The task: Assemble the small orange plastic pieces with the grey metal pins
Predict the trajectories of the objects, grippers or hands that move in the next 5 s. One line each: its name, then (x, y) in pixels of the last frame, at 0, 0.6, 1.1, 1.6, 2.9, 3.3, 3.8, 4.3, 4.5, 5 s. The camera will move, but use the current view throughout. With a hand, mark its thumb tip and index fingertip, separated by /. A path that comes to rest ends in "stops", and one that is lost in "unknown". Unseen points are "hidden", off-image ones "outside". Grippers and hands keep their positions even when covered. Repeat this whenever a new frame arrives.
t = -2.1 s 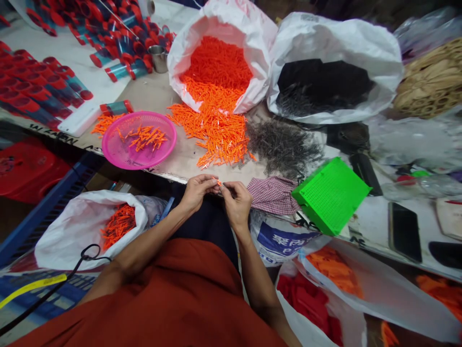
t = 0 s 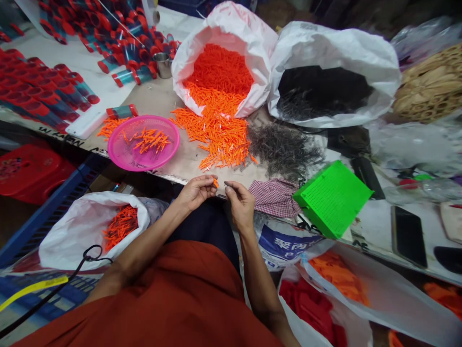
right hand: (227, 188)/(224, 183) (223, 189)/(219, 189) (224, 188)/(219, 188) (225, 191)/(222, 190) (225, 192)/(219, 191) (226, 191)/(221, 191) (227, 188)/(223, 189) (226, 189)/(219, 188) (233, 187)/(227, 184) (216, 186)/(215, 186)

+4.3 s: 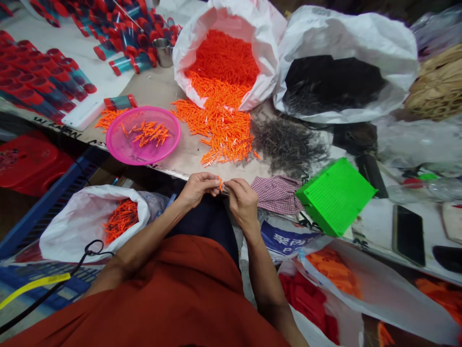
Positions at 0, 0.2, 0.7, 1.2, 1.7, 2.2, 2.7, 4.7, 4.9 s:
small orange plastic piece: (221, 184) (220, 179) (217, 178) (214, 183) (205, 184) (185, 181) (161, 178) hidden hidden
bunch of grey metal pins: (225, 186) (234, 180) (221, 183) (219, 187) (210, 189) (209, 178) (218, 172) (227, 175) (230, 173)
left hand: (223, 182)/(220, 182) (221, 177)/(218, 177) (218, 178)/(216, 177) (214, 180)/(214, 180) (205, 182)/(204, 182) (190, 177)/(184, 181) (162, 157)/(164, 176) (205, 151)/(208, 151) (211, 153)/(212, 153)
right hand: (228, 185)/(221, 184) (236, 183)/(230, 180) (219, 182)/(218, 182) (217, 184)/(215, 183) (209, 186)/(209, 184) (209, 182)/(208, 175) (219, 174)/(219, 170) (228, 178)/(223, 174) (231, 175)/(228, 172)

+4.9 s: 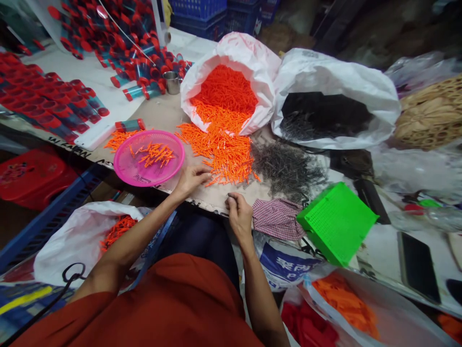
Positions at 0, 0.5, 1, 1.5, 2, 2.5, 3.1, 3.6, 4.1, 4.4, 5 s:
left hand: (212, 176)/(212, 176) (220, 194)/(221, 192) (222, 196)/(222, 194) (222, 197)/(222, 198) (219, 197)/(220, 194) (218, 198)/(219, 196) (222, 198)/(220, 200) stops

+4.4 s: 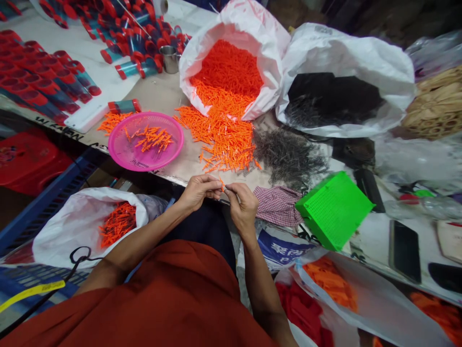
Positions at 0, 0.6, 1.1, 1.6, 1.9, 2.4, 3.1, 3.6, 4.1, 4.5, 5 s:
bunch of grey metal pins: (227, 188) (227, 189) (228, 188) (228, 189) (227, 189) (227, 189) (229, 192) (230, 192) stops

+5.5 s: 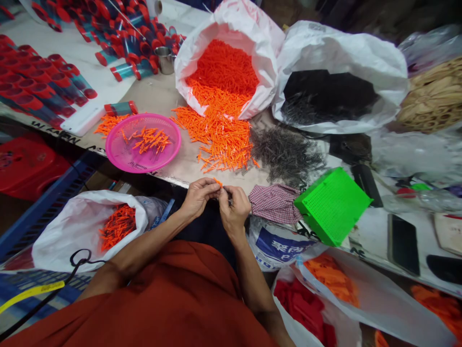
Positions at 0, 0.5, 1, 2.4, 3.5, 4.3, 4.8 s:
bunch of grey metal pins: (229, 195) (229, 194) (229, 194) (224, 188) stops

